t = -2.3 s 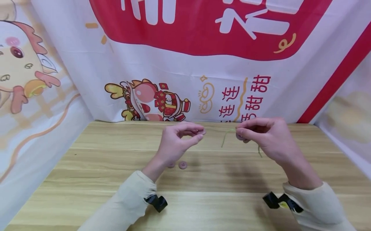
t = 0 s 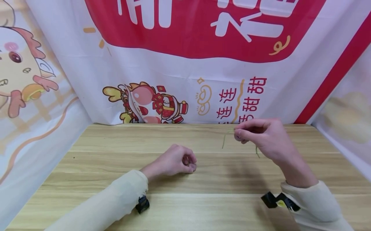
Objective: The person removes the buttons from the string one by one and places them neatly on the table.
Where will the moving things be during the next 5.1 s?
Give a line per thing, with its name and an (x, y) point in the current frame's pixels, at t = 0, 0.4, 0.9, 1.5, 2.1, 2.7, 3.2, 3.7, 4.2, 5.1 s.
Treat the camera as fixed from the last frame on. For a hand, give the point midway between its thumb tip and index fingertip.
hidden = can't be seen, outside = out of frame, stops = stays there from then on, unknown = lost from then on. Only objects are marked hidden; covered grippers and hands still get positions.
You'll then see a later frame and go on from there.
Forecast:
purple round button: (238, 137) (236, 137) (235, 137) (233, 140) (227, 140) (226, 140) (227, 138) (225, 137) stops
thin green string: (234, 130) (234, 131) (233, 130) (231, 132) (230, 135) (233, 140) (233, 139) (222, 134) (222, 134) (229, 138)
left hand: (192, 168) (193, 168) (208, 146) (224, 134) (219, 131) (218, 130) (218, 131) (216, 129) (218, 130) (224, 137)
right hand: (231, 130) (231, 131) (229, 131) (228, 132) (225, 134) (224, 138) (226, 134) (222, 138) (224, 137) (224, 135)

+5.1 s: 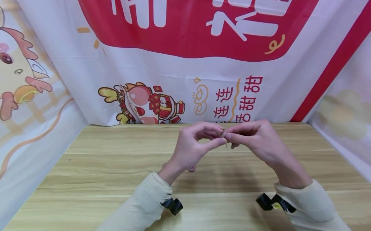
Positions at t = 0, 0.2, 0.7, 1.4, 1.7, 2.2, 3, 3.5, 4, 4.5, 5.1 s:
purple round button: (224, 134) (224, 134) (221, 133) (218, 131) (217, 130) (214, 128) (207, 123) (205, 121) (203, 120) (195, 121) (197, 132)
thin green string: (225, 137) (225, 137) (225, 133) (226, 130) (226, 130) (225, 128) (224, 125) (225, 123) (224, 122) (239, 123) (236, 122)
left hand: (221, 136) (220, 137) (219, 134) (217, 130) (215, 130) (212, 128) (206, 124) (203, 122) (201, 121) (193, 120) (196, 132)
right hand: (221, 134) (221, 135) (222, 133) (228, 130) (229, 129) (230, 128) (233, 125) (235, 125) (238, 123) (242, 120) (243, 120)

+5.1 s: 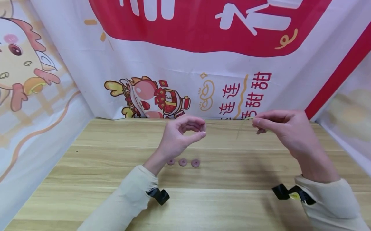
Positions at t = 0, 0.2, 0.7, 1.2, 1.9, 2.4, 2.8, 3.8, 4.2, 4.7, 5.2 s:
purple round button: (203, 128) (205, 132) (210, 150) (210, 163) (207, 165) stops
thin green string: (243, 120) (243, 120) (243, 120) (242, 122) (240, 123) (239, 125) (233, 127) (232, 124) (234, 121) (234, 122) (233, 123)
left hand: (202, 128) (204, 133) (209, 149) (208, 163) (206, 165) (212, 151) (231, 125) (226, 124) stops
right hand: (251, 118) (251, 117) (250, 118) (249, 120) (248, 121) (245, 122) (238, 126) stops

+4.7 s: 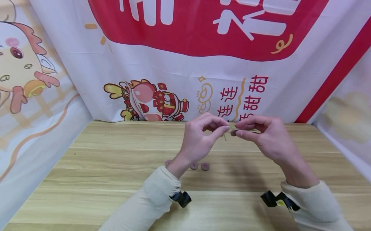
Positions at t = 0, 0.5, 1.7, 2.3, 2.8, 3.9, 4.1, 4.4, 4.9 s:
purple round button: (234, 133) (234, 132) (232, 132) (233, 130) (232, 130) (230, 129) (228, 126) (226, 125) (222, 124)
thin green string: (231, 124) (230, 125) (229, 123) (228, 127) (227, 128) (235, 128) (235, 127) (236, 128) (239, 126)
right hand: (232, 128) (233, 129) (231, 131) (231, 131) (231, 131) (235, 130) (238, 128) (245, 129) (253, 129)

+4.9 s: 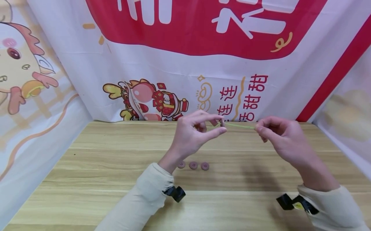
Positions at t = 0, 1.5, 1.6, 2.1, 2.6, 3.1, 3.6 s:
purple round button: (221, 123) (210, 136) (213, 140) (219, 158) (219, 165) (215, 167) (216, 167)
thin green string: (238, 126) (255, 132) (257, 132) (255, 133) (253, 135) (250, 136) (247, 146)
left hand: (220, 125) (209, 137) (212, 141) (218, 161) (217, 168) stops
right hand: (252, 129) (268, 123) (267, 123) (265, 123) (263, 125) (260, 128) (254, 139)

